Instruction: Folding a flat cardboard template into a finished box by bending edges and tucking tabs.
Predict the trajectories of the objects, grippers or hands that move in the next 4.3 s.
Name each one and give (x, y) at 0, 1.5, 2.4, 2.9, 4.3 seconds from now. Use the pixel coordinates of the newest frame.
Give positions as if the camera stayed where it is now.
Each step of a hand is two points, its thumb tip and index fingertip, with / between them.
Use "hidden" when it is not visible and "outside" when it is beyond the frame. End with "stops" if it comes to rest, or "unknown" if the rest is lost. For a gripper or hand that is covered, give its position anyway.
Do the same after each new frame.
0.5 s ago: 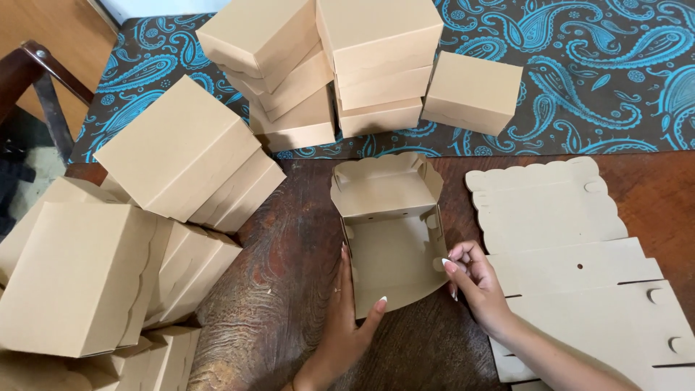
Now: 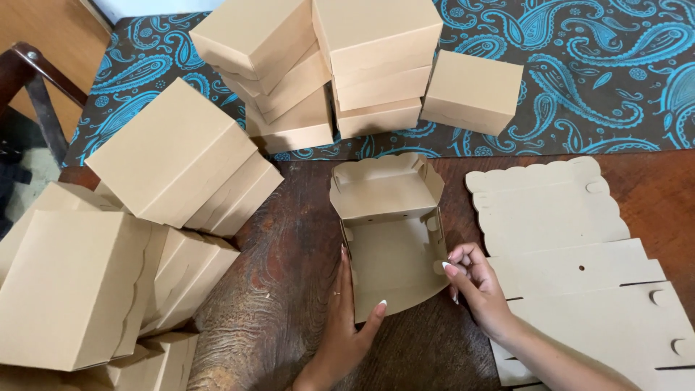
brown cardboard box with scalloped lid: (391, 235) (393, 234) (400, 244) (404, 259) (378, 234)
left hand: (384, 303)/(343, 253) (382, 300)/(344, 252) (379, 328)/(386, 289) (354, 308)/(359, 304) (359, 298)/(367, 311)
right hand: (449, 266)/(453, 263) (450, 265)/(453, 262) (390, 331)/(414, 341) (396, 359)/(403, 364) (379, 298)/(382, 295)

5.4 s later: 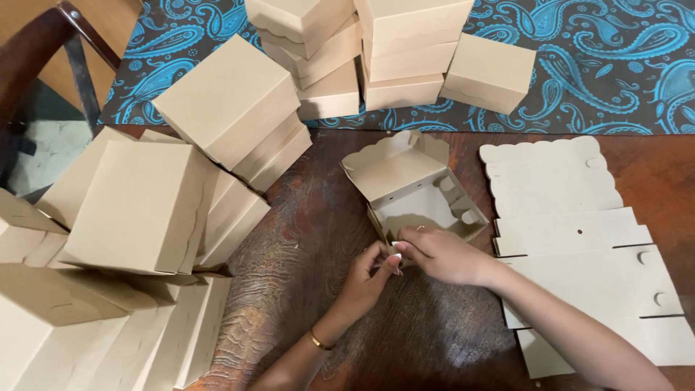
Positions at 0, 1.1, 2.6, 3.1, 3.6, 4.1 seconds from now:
brown cardboard box with scalloped lid: (415, 195) (427, 208) (431, 232) (438, 234) (441, 246) (439, 256)
left hand: (398, 255)/(397, 265) (393, 258)/(377, 273) (382, 199)/(373, 200) (376, 239)/(388, 206) (369, 246)/(398, 218) (383, 282)/(397, 227)
right hand: (400, 247)/(402, 255) (399, 258)/(394, 250) (480, 189)/(465, 198) (490, 226)/(472, 191) (471, 257)/(464, 210) (472, 274)/(458, 212)

